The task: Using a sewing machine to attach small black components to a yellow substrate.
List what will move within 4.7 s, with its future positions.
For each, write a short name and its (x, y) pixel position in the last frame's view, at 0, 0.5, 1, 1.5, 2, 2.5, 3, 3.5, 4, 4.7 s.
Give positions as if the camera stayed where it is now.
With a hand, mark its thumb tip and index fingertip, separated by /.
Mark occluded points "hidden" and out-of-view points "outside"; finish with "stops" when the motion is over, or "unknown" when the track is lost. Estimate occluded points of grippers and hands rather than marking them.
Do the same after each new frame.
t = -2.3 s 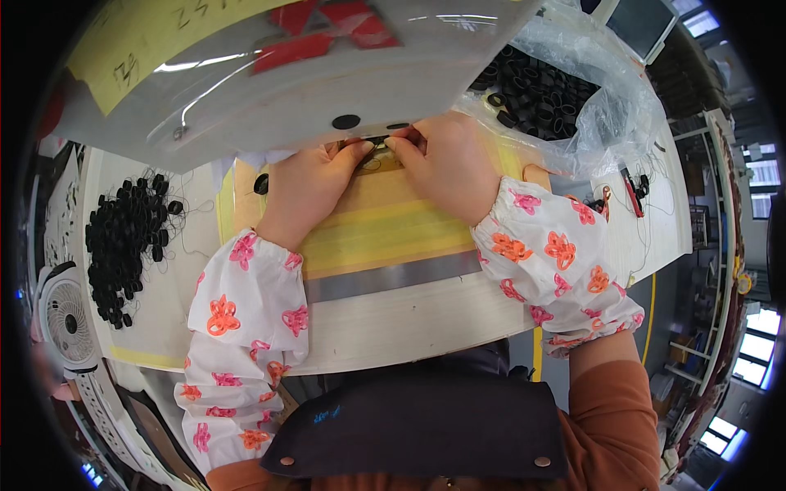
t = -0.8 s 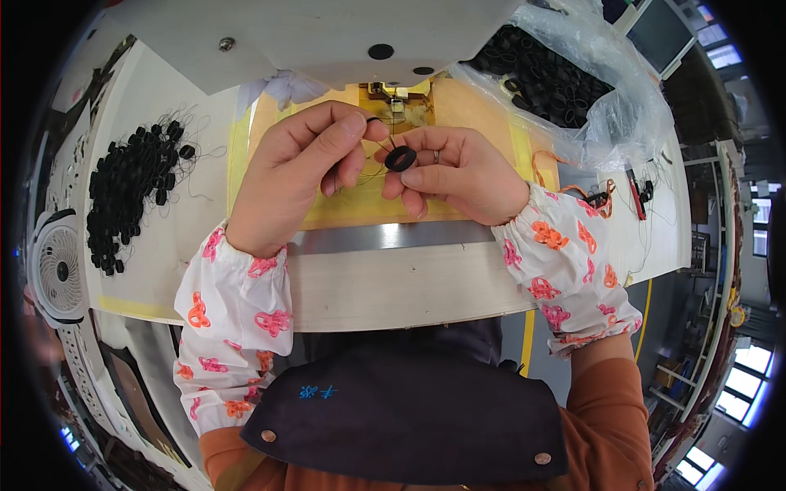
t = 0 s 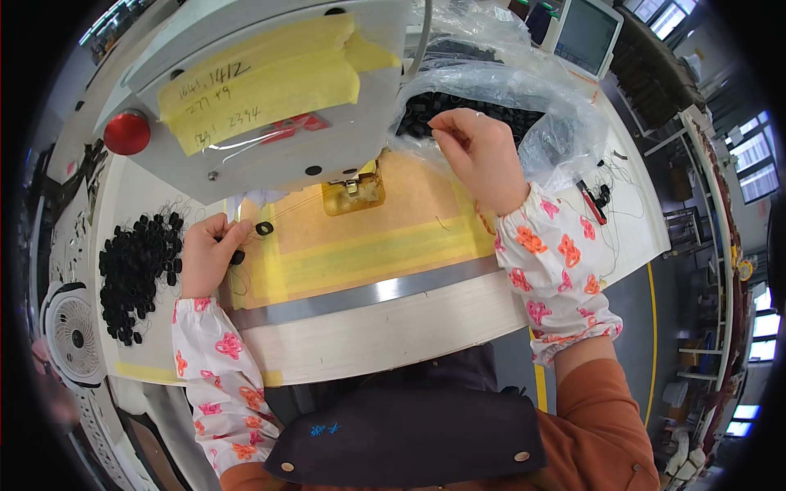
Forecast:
small black fabric loop: (264, 228) (257, 214) stops
small black fabric loop: hidden hidden (377, 163) (359, 209) (363, 219) (358, 215) (357, 212) (356, 210) (353, 188) (352, 187)
left hand: (244, 223)/(239, 241) (332, 218)/(321, 193) (325, 198)/(321, 199) (351, 220)/(352, 209) (355, 227)/(356, 206) (341, 215)/(350, 206) (345, 234)/(343, 226) (349, 217)/(345, 210) (348, 197)/(340, 192) (342, 190)/(335, 190)
right hand: (442, 135)/(438, 128) (425, 134)/(422, 125) (391, 164)/(394, 154) (370, 215)/(373, 201) (369, 213)/(370, 209) (360, 224)/(361, 208) (357, 239)/(355, 225) (364, 215)/(366, 199) (368, 189)/(373, 186) (363, 184)/(367, 179)

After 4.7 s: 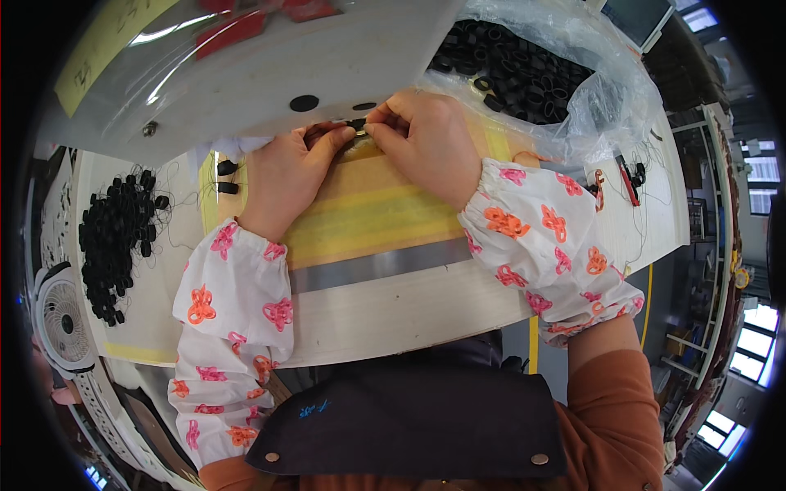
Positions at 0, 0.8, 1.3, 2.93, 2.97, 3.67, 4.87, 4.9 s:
small black fabric loop: (357, 125) (360, 130) (351, 130) (358, 152) (357, 153) (354, 130) (361, 130) (361, 129)
left hand: (346, 130)/(336, 129) (346, 132)/(340, 130) (339, 134)/(332, 135) (343, 171)/(346, 149) (347, 172)/(350, 149) (347, 139)/(339, 137) (354, 132)/(338, 132) (353, 132)/(336, 133)
right hand: (373, 123)/(378, 117) (382, 126)/(391, 121) (375, 127)/(386, 125) (362, 157)/(368, 143) (362, 158)/(369, 143) (373, 131)/(377, 121) (381, 128)/(388, 123) (381, 128)/(387, 123)

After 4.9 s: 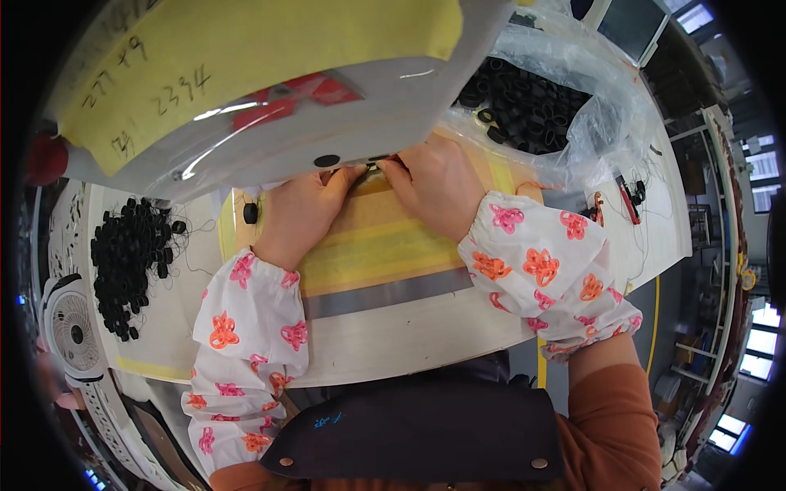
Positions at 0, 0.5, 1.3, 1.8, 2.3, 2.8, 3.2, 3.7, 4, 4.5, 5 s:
small black fabric loop: (371, 164) (368, 166) (316, 197) (291, 205) (264, 215) stops
small black fabric loop: hidden hidden hidden hidden hidden (385, 180) (378, 178) (369, 175) (369, 169) (366, 160) (368, 159)
left hand: (363, 166)/(347, 165) (362, 162)/(337, 181) (293, 203)/(277, 227) (311, 202)/(306, 179) (365, 164)/(360, 163) (367, 189)/(361, 188) (362, 213)/(353, 209) (364, 188)/(356, 174) (364, 180)/(354, 173) (357, 169)/(344, 164) (359, 169)/(343, 166)
right hand: (390, 161)/(396, 157) (384, 164)/(394, 160) (438, 124)/(446, 118) (470, 114)/(473, 104) (461, 121)/(457, 105) (391, 183)/(390, 156) (376, 224)/(353, 204) (381, 184)/(386, 169) (386, 176)/(393, 165) (388, 160)/(390, 156) (385, 158)/(389, 151)

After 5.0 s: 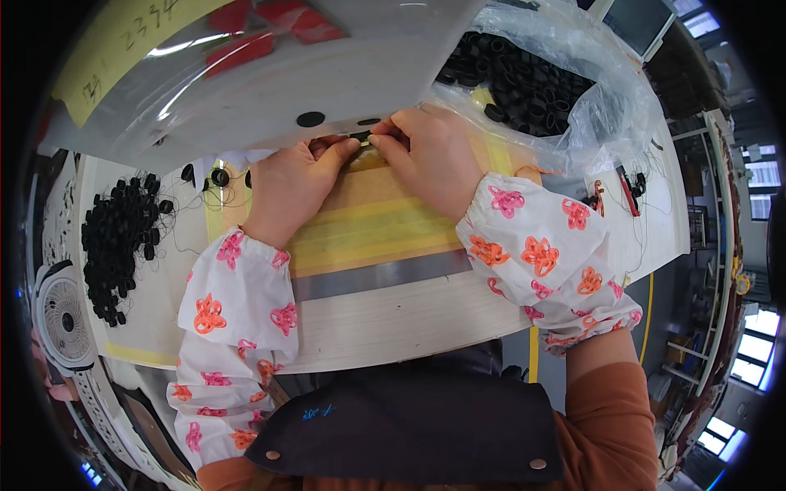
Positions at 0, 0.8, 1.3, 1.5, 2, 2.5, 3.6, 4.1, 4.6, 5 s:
small black fabric loop: (361, 137) (353, 135) (358, 147) (352, 159) (349, 155) (355, 151) (365, 199) (367, 147) (358, 158) (363, 144)
left hand: (351, 148)/(334, 145) (346, 144)/(330, 145) (345, 155)/(320, 167) (347, 191)/(355, 178) (346, 191)/(355, 174) (347, 191)/(348, 187) (327, 167)/(337, 149) (344, 160)/(343, 159) (351, 169)/(345, 156) (352, 152)/(333, 161)
right hand: (378, 136)/(383, 129) (374, 136)/(385, 135) (374, 144)/(390, 141) (352, 154)/(370, 144) (355, 144)/(358, 153) (361, 151)/(365, 145) (369, 210)/(367, 193) (369, 152)/(367, 142) (373, 146)/(376, 132) (382, 142)/(389, 140)

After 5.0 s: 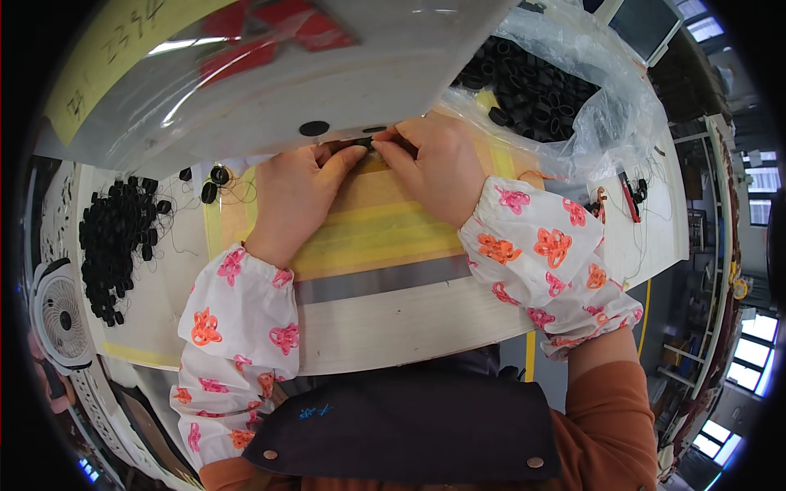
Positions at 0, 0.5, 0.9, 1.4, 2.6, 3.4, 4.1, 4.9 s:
small black fabric loop: (365, 144) (365, 145) (365, 137) (358, 140) (246, 205) (248, 189) stops
left hand: (354, 153)/(335, 160) (356, 146)/(334, 161) (361, 139)/(338, 148) (352, 140)/(329, 155) (230, 197)/(220, 217) (356, 147)/(336, 148) (367, 175)/(358, 174) (367, 167)/(357, 159)
right hand: (385, 143)/(392, 141) (383, 142)/(389, 139) (386, 137)/(393, 130) (379, 141)/(388, 128) (473, 80)/(474, 70) (501, 73)/(494, 59) (398, 170)/(392, 142) (385, 170)/(389, 153)

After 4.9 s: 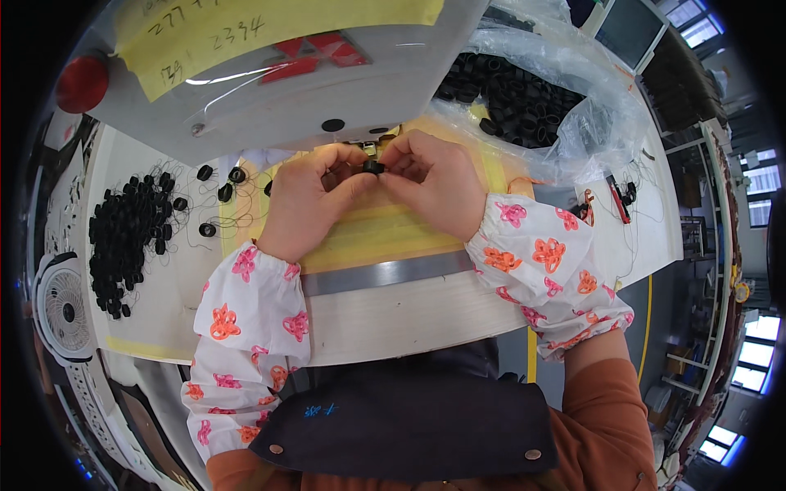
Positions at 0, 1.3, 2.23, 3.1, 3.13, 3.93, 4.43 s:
small black fabric loop: (373, 167) (368, 149) (361, 149) (369, 172) (372, 171) (364, 177) (365, 151)
left hand: (371, 174)/(361, 167) (360, 152)/(349, 149) (358, 152)/(341, 152) (365, 212)/(377, 194) (364, 210)/(375, 193) (356, 188)/(358, 169) (360, 160)/(350, 159)
right hand: (387, 177)/(391, 162) (382, 149)/(388, 141) (379, 147)/(385, 141) (374, 171)/(382, 177) (374, 171)/(382, 175) (372, 179)/(372, 163) (382, 153)/(386, 145)

